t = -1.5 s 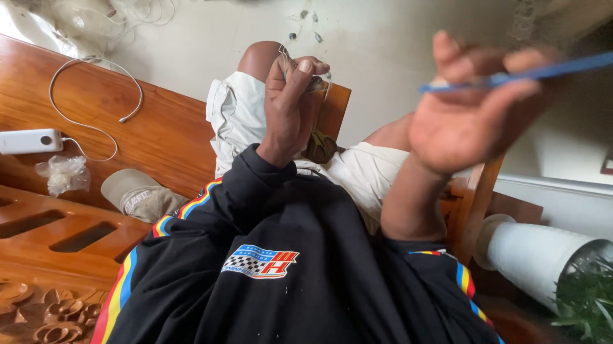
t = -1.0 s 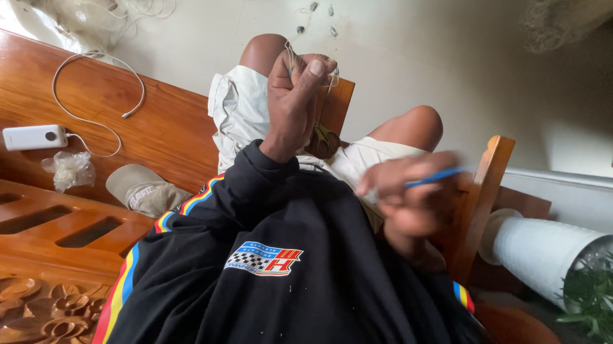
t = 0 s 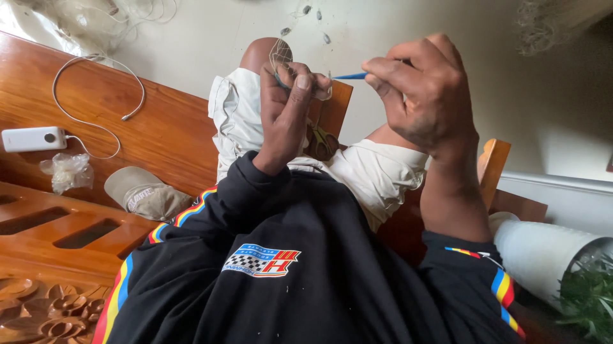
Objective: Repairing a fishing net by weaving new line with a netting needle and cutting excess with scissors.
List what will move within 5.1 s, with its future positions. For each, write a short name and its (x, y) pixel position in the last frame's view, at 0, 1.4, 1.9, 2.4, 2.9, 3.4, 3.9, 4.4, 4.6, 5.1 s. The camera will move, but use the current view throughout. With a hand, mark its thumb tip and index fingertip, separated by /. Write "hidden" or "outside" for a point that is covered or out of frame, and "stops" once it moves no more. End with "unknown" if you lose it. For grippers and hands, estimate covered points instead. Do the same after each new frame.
blue netting needle: (356, 76) (324, 256) (334, 144) (342, 57) (349, 93) (359, 96) (371, 49) (376, 44) (377, 60) (346, 90)
fishing net with sinkers: (282, 59) (304, 59) (289, 58) (284, 60) (294, 67) (288, 69) (292, 66) (293, 66) (293, 69) (289, 63)
left hand: (303, 78)/(291, 86) (322, 76)/(323, 79) (309, 64)/(313, 72) (304, 64)/(312, 77) (331, 87)/(312, 91) (324, 87)/(307, 90) (334, 79)/(310, 89) (333, 79)/(311, 88) (333, 82)/(311, 88) (336, 87)/(307, 82)
right hand: (369, 72)/(364, 68) (324, 233)/(319, 234) (352, 147)/(343, 151) (358, 40)/(355, 55) (354, 91)/(344, 85) (344, 97)/(355, 102) (347, 54)/(335, 60) (349, 49)/(336, 60) (348, 57)/(337, 64) (367, 84)/(332, 103)

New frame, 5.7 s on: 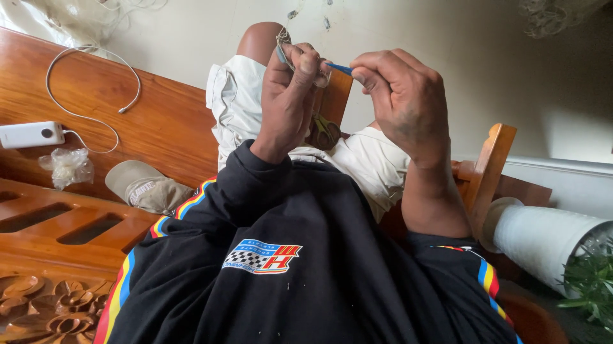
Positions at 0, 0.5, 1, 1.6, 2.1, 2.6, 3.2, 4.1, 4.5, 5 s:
blue netting needle: (343, 70) (338, 67) (345, 64) (390, 131) (371, 133) (410, 110) (344, 64) (326, 94) (410, 93) (357, 116)
fishing net with sinkers: (284, 51) (291, 50) (309, 47) (299, 52) (291, 50) (286, 57) (277, 48) (306, 43) (288, 51) (288, 55)
left hand: (310, 58)/(305, 74) (308, 55)/(312, 69) (319, 56)/(325, 63) (333, 68)/(322, 72) (331, 76)/(315, 71) (332, 67)/(305, 76) (300, 49)/(299, 69) (325, 42)/(325, 65) (310, 57)/(309, 69) (328, 61)/(305, 80)
right hand: (357, 67)/(354, 67) (348, 64)/(346, 63) (360, 60)/(357, 47) (390, 147)/(387, 148) (345, 131)/(336, 129) (383, 100)/(367, 102) (356, 52)/(345, 41) (322, 88)/(316, 92) (400, 104)/(391, 96) (337, 110)/(327, 112)

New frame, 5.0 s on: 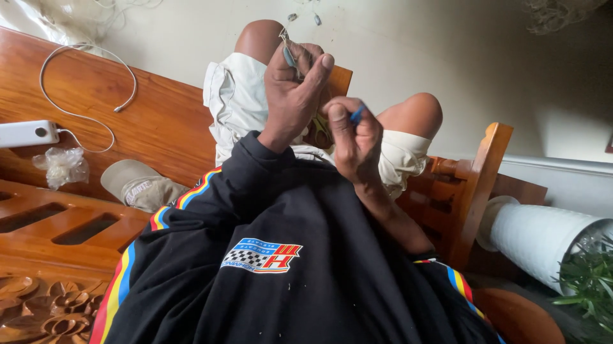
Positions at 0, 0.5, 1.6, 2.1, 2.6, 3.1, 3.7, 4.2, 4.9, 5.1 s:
blue netting needle: (357, 115) (414, 86) (298, 54) (308, 60) (336, 71) (341, 76) (343, 76) (343, 74) (360, 83) (372, 66)
green-handled scissors: (321, 129) (321, 129) (317, 117) (331, 95) (378, 85) (373, 83) (373, 82) (375, 83) (429, 35) (486, 59)
fishing net with sinkers: (288, 53) (277, 45) (279, 11) (288, 17) (306, 19) (307, 27) (310, 25) (310, 26) (376, 46) (430, 28)
left hand: (328, 59)/(306, 78) (311, 70)/(297, 66) (255, 11)/(279, 36) (268, 22)/(291, 44) (303, 37)/(323, 57) (309, 43)/(328, 57) (313, 43)/(333, 57) (317, 45)/(337, 53) (345, 36)/(357, 58) (353, 27)/(366, 38)
right hand: (337, 109)/(327, 111) (416, 92)/(389, 71) (337, 137)/(331, 127) (330, 108)/(335, 99) (371, 87)/(392, 66) (380, 86)/(389, 63) (378, 85)/(384, 63) (376, 84)/(382, 63) (407, 42)/(414, 26) (458, 46)/(482, 40)

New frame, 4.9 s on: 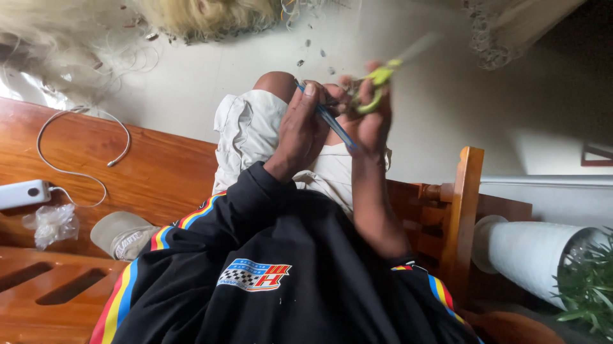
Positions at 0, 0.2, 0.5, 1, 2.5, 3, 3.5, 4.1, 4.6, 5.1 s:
blue netting needle: (329, 118) (339, 104) (362, 100) (347, 84) (310, 102) (310, 104) (311, 105) (271, 81) (283, 79) (271, 71)
green-handled scissors: (383, 76) (432, 91) (447, 113) (442, 115) (357, 99) (352, 100) (352, 100) (314, 168) (280, 144) (292, 134)
fishing net with sinkers: (340, 88) (382, 71) (405, 79) (380, 70) (290, 73) (287, 73) (283, 74) (268, 41) (282, 34) (275, 33)
left hand: (310, 83)/(323, 99) (319, 75)/(331, 83) (349, 56)/(358, 62) (340, 42)/(355, 49) (296, 82)/(306, 88) (297, 82)/(309, 88) (298, 84)/(312, 86) (242, 37)/(254, 46) (253, 36)/(267, 43) (239, 27)/(251, 31)
right hand: (367, 83)/(371, 70) (408, 83)/(427, 77) (422, 105)/(445, 99) (418, 108)/(441, 101) (367, 112)/(367, 83) (354, 109)/(360, 82) (355, 110)/(359, 85) (324, 175)/(317, 155) (290, 150)/(278, 129) (303, 139)/(299, 117)

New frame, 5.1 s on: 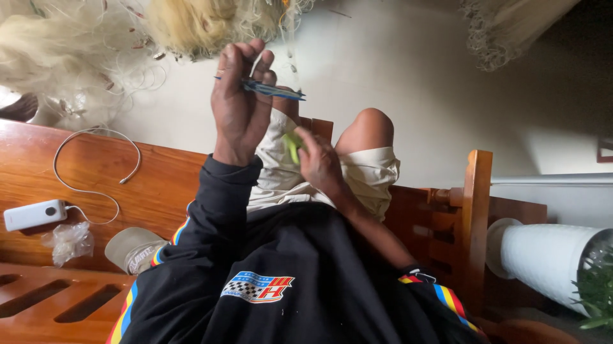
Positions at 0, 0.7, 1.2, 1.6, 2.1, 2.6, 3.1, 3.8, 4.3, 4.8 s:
blue netting needle: (266, 89) (289, 96) (298, 87) (305, 79) (315, 69) (312, 55) (377, 48) (337, 71) (378, 60) (369, 66)
green-handled scissors: (292, 146) (310, 139) (319, 148) stops
fishing net with sinkers: (268, 53) (280, 51) (292, 70) (290, 63) (294, 49) (290, 43) (263, 64) (301, 68) (301, 77) (310, 71)
left hand: (233, 50)/(246, 52) (265, 59)/(276, 71) (308, 62)/(316, 62) (309, 60)/(314, 60) (289, 51)/(321, 43) (297, 50)/(325, 42) (270, 70)/(279, 70) (343, 83)/(309, 77) (338, 96)/(311, 85) (356, 94)/(322, 77)
right hand: (303, 150)/(298, 128) (329, 135)/(325, 125) (318, 95)/(309, 91) (315, 89)/(310, 83) (322, 82)/(321, 60) (318, 63)/(317, 57) (405, 29)/(399, 30) (363, 50)/(356, 53) (409, 38)/(403, 46) (397, 43)/(390, 46)

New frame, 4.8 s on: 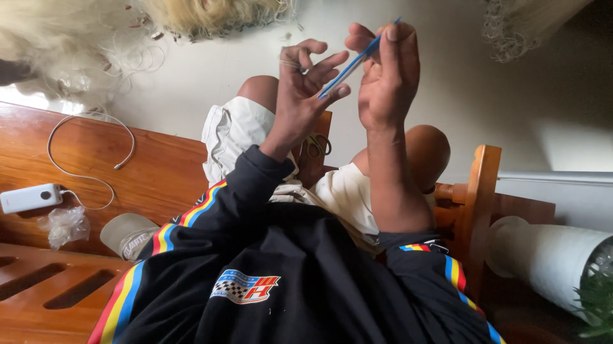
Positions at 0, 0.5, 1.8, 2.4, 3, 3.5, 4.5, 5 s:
blue netting needle: (358, 59) (355, 66) (325, 96) (323, 95) (327, 91) (324, 92) (319, 81) (321, 77)
fishing net with sinkers: (293, 63) (292, 68) (246, 70) stops
left hand: (345, 90)/(307, 70) (319, 76)/(303, 74) (278, 83)/(249, 75) (268, 70)/(243, 73) (263, 71)/(237, 79) (263, 71)/(238, 80) (264, 68)/(240, 81) (267, 68)/(243, 78)
right hand: (390, 33)/(382, 36) (385, 35)/(373, 40) (309, 115)/(308, 84) (317, 105)/(310, 115) (333, 104)/(326, 104) (326, 105)/(327, 95) (331, 91)/(326, 85) (329, 85)/(325, 79)

